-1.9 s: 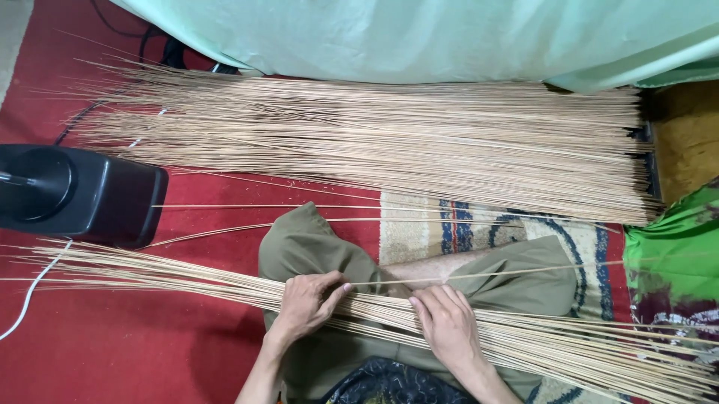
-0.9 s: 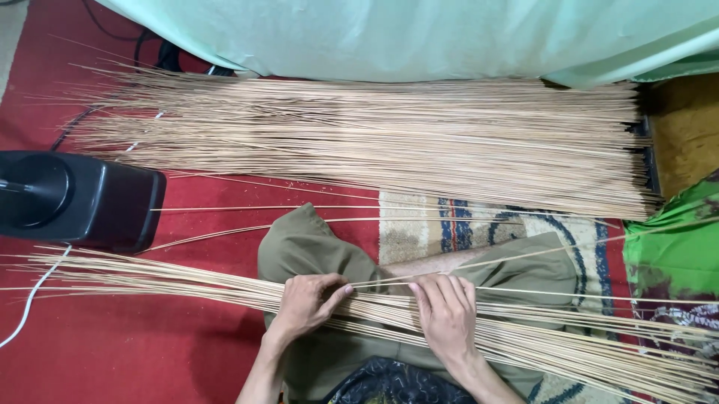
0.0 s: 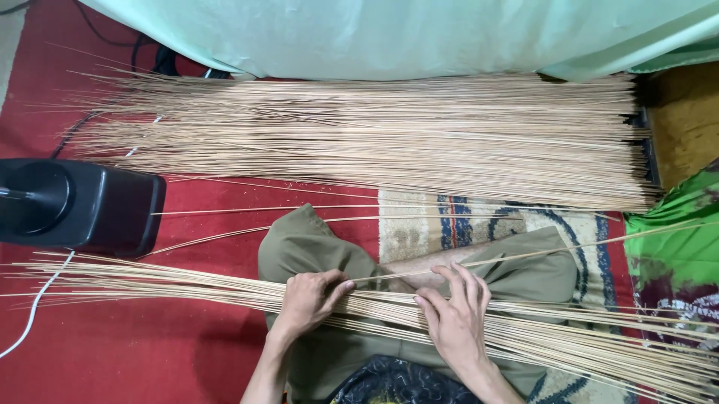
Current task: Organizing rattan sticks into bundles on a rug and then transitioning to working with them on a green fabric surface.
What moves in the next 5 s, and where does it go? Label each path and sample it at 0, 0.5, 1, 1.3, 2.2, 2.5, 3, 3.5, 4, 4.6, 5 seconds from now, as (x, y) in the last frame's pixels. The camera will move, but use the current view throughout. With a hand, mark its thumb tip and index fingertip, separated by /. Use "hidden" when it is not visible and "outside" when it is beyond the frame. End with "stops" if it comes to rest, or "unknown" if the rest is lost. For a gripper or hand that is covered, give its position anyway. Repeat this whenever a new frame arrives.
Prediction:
left hand: (350, 282)/(343, 287) (352, 287)/(344, 290) (353, 299)/(346, 297) (354, 296)/(345, 292) (351, 287)/(345, 282) (348, 285)/(343, 282) (346, 288)/(339, 287) (350, 293)/(344, 293) (351, 288)/(342, 291) (351, 288)/(343, 288) (347, 283)/(342, 288)
right hand: (416, 299)/(419, 296) (420, 292)/(421, 285) (418, 290)/(423, 285) (420, 290)/(425, 282) (410, 295)/(414, 293) (412, 290)/(420, 283) (412, 292)/(415, 283) (414, 287)/(432, 281) (415, 281)/(430, 286) stops

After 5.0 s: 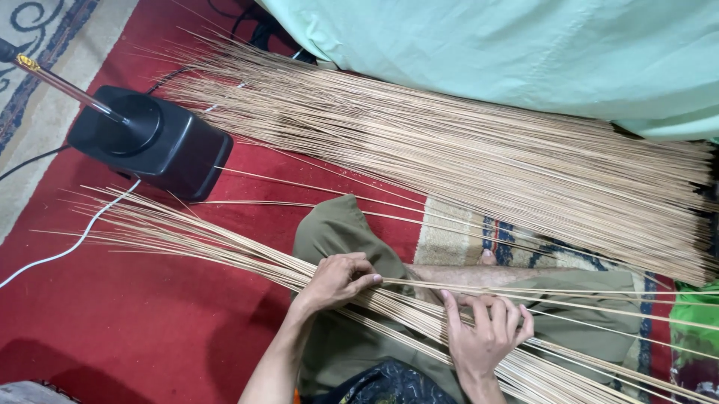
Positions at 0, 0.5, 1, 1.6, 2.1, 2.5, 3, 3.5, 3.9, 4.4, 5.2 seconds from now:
right hand: (444, 293)/(460, 301) (449, 291)/(460, 292) (434, 309)/(439, 305) (437, 301)/(445, 295) (439, 297)/(458, 295) (440, 298)/(462, 296) (440, 297)/(463, 296) (441, 296)/(458, 306) (433, 309)/(438, 306) (435, 302)/(442, 295) (433, 301)/(438, 296)

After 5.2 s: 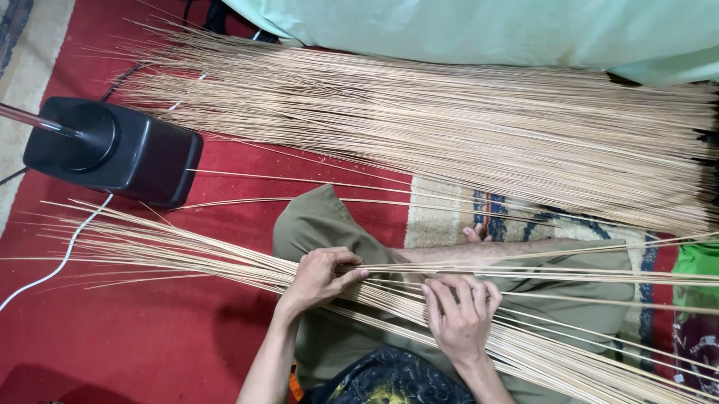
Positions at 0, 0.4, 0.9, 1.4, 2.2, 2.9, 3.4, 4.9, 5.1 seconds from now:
right hand: (424, 284)/(430, 279) (426, 281)/(439, 276) (423, 293)/(428, 295) (422, 286)/(434, 281) (422, 290)/(425, 284) (419, 293)/(425, 289) (419, 284)/(434, 284) (410, 306)/(421, 299) (417, 305)/(421, 297)

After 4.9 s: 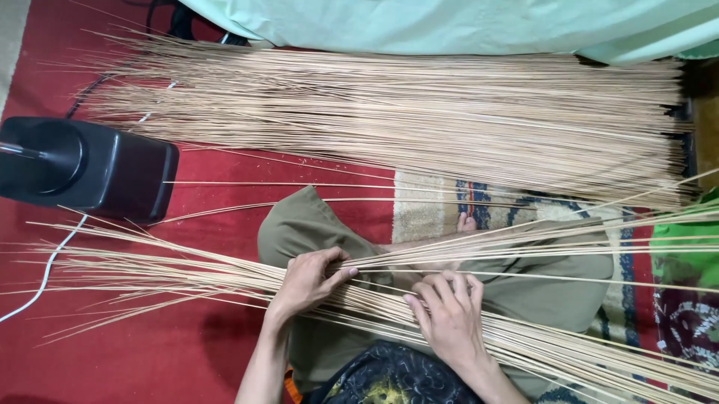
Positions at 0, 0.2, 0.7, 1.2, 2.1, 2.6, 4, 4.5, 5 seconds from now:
left hand: (355, 272)/(346, 267) (355, 271)/(346, 269) (354, 268)/(344, 264) (353, 266)/(344, 259) (353, 267)/(343, 265) (355, 266)/(342, 262) (357, 266)/(341, 253) stops
right hand: (406, 297)/(417, 290) (413, 296)/(416, 288) (407, 296)/(419, 285) (418, 301)/(416, 299) (422, 311)/(424, 296) (425, 271)/(425, 260) (420, 295)/(422, 286) (419, 280)/(427, 277) (419, 298)/(420, 291)

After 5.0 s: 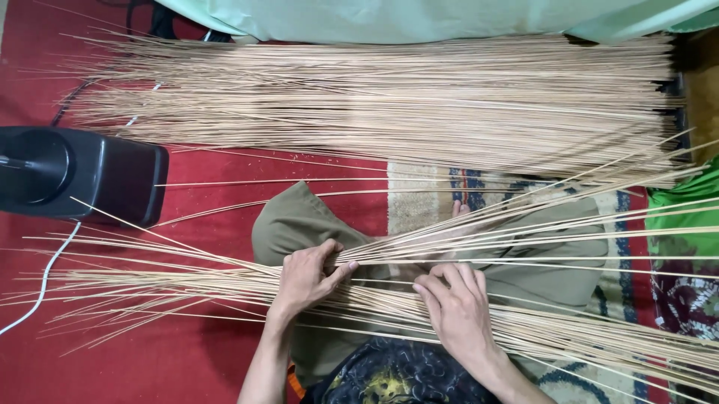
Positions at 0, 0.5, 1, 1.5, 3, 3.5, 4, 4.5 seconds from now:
left hand: (355, 264)/(338, 252) (357, 280)/(338, 252) (360, 273)/(335, 255) (357, 274)/(335, 255) (363, 274)/(335, 260) (364, 282)/(339, 258) (361, 267)/(336, 256) (364, 281)/(337, 259)
right hand: (418, 290)/(418, 283) (412, 266)/(425, 261) (410, 301)/(412, 299) (411, 269)/(414, 265) (411, 305)/(414, 300) (415, 279)/(418, 269) (413, 307)/(414, 302) (419, 280)/(420, 269)

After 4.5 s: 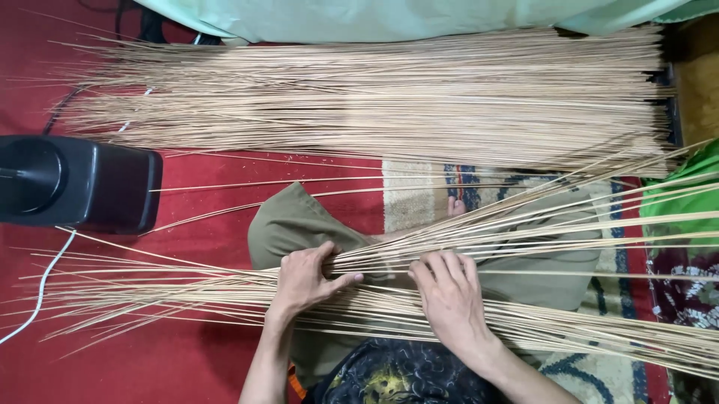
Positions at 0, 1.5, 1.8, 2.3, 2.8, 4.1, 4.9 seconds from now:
right hand: (416, 275)/(416, 264) (409, 283)/(408, 273) (406, 269)/(412, 262) (407, 291)/(407, 284) (402, 281)/(407, 270) (404, 295)/(406, 290) (403, 290)/(407, 286)

